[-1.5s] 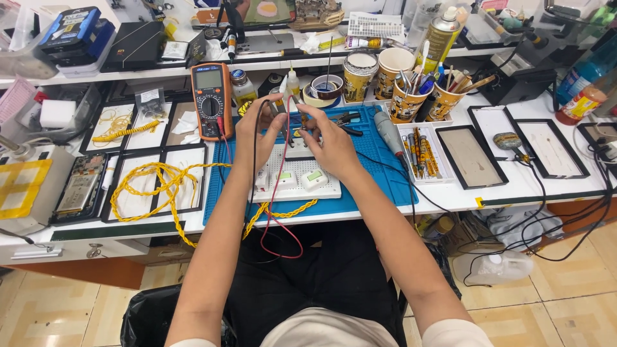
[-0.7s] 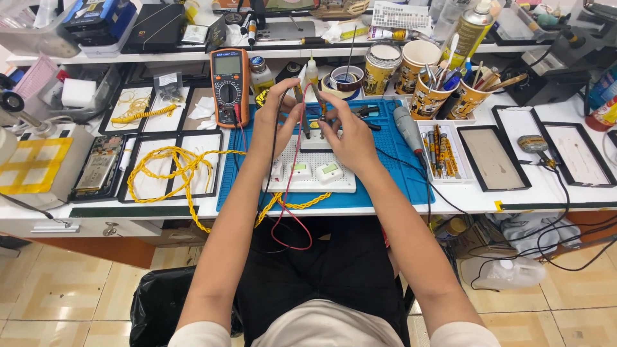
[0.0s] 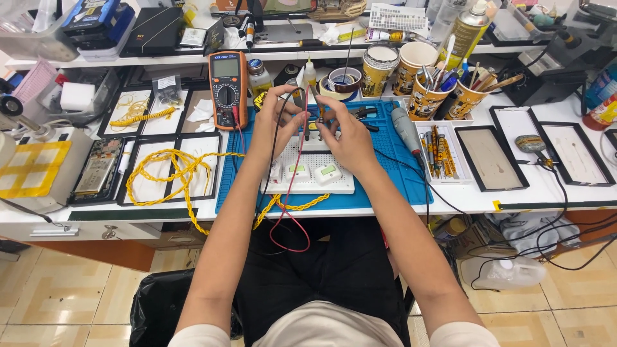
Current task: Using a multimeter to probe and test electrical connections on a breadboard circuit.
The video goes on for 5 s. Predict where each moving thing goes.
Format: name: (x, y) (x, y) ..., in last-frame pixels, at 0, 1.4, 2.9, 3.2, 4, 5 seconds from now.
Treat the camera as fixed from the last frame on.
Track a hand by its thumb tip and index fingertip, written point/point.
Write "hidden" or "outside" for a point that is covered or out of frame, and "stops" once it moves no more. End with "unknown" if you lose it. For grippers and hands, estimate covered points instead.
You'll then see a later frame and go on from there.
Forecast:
black multimeter probe: (299, 100) (302, 109) (307, 107) (306, 107) (307, 116) (295, 105)
multimeter probe with red lead: (319, 104) (320, 105) (337, 109) (335, 112) (346, 106) (318, 104)
yellow and gray precision screwdriver: (306, 125) hidden hidden hidden (319, 121) hidden
left hand: (307, 112)/(294, 87) (311, 118)/(308, 91) (310, 117)/(310, 88) (312, 117)/(312, 86) (318, 124)/(318, 115) (311, 119)/(307, 97)
right hand: (321, 125)/(321, 97) (318, 128)/(317, 92) (332, 113)/(331, 109) (329, 116)/(325, 108) (328, 112)/(337, 141) (327, 114)/(332, 93)

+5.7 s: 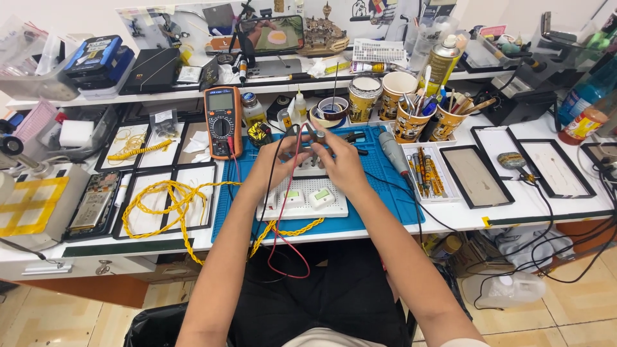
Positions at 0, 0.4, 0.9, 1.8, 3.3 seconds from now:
black multimeter probe: (297, 141) (292, 151) (286, 155) (290, 157) (287, 151)
multimeter probe with red lead: (314, 138) (311, 142) (317, 136) (310, 135) (336, 140)
left hand: (310, 154)/(311, 134) (311, 160)/(310, 145) (311, 157)/(307, 154) stops
right hand: (313, 145)/(314, 124) (308, 147)/(308, 124) (315, 142)/(313, 133) (314, 142)/(311, 131) (320, 148)/(328, 128)

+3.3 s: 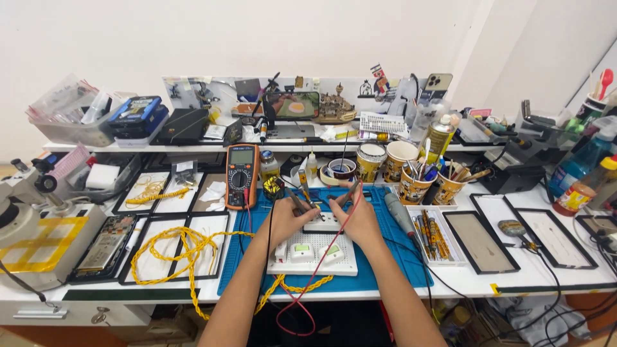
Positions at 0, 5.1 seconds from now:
left hand: (319, 208)/(315, 211) outside
right hand: (331, 203)/(339, 185) (385, 276)/(377, 270)

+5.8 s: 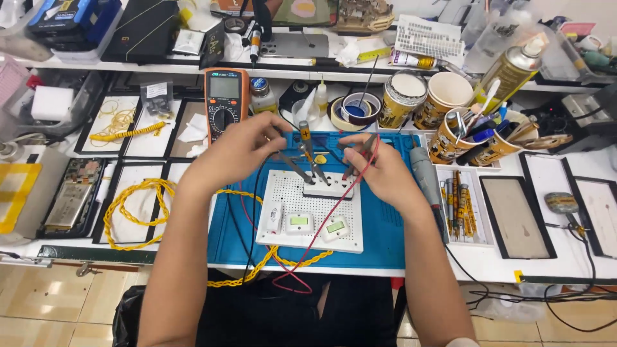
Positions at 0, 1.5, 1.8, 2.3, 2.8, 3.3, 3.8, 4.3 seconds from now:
multimeter probe with red lead: (360, 156) (346, 163) (345, 168) (348, 165) (348, 164) (359, 169) (354, 173) (344, 168)
yellow and gray precision screwdriver: (308, 145) (326, 159) (322, 154) (321, 148) (308, 146) (306, 146) (310, 152) (317, 150)
yellow and gray precision screwdriver: hidden (336, 157) (332, 156) (337, 155) (336, 151) (337, 159) (348, 154) (332, 161)
left hand: (276, 137)/(283, 122) (325, 150)/(333, 122) (328, 151)/(330, 119) (325, 147)/(329, 122) (328, 152)/(316, 127) (334, 162)/(325, 127) (313, 137)/(327, 124) (324, 146)/(321, 120)
right hand: (346, 152)/(340, 140) (328, 162)/(334, 133) (329, 173)/(333, 138) (332, 166)/(340, 139) (336, 158)/(336, 132) (344, 156)/(339, 142) (336, 157)/(337, 138) (325, 169)/(328, 146)

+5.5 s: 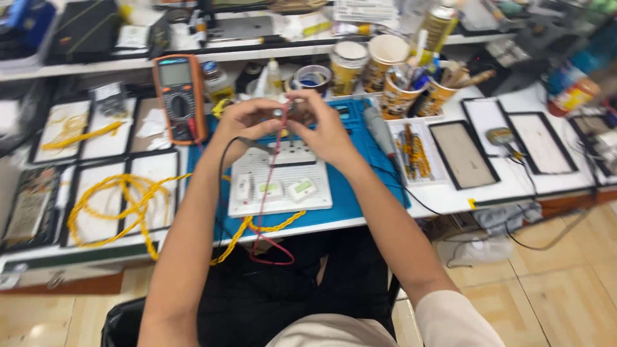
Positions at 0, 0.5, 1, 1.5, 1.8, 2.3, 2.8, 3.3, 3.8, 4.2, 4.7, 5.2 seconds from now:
yellow and gray precision screwdriver: (278, 123) (273, 119) (274, 119) (274, 121) (260, 113) (260, 111) (267, 116) (263, 115) (268, 117) (264, 118) (254, 112) (254, 112)
yellow and gray precision screwdriver: (290, 125) (286, 120) (288, 126) (290, 123) (287, 125) (283, 124) (281, 122) (277, 129) (283, 123) (287, 122) hidden hidden
left hand: (285, 121)/(286, 102) (280, 119)/(280, 99) (282, 121)/(282, 106) (281, 117)/(281, 95) (267, 106)/(261, 83) (266, 107)/(261, 84) (282, 122)/(274, 90) (279, 119)/(275, 99) (271, 114)/(277, 96) (266, 110)/(271, 98) (247, 108)/(247, 100) (237, 147)/(241, 141)

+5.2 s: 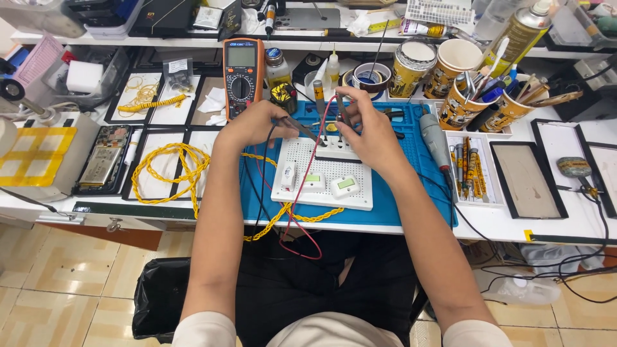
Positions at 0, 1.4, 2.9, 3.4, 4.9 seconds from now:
left hand: (291, 132)/(295, 127) (292, 132)/(291, 127) (295, 138)/(295, 137) (293, 137)/(295, 138) outside

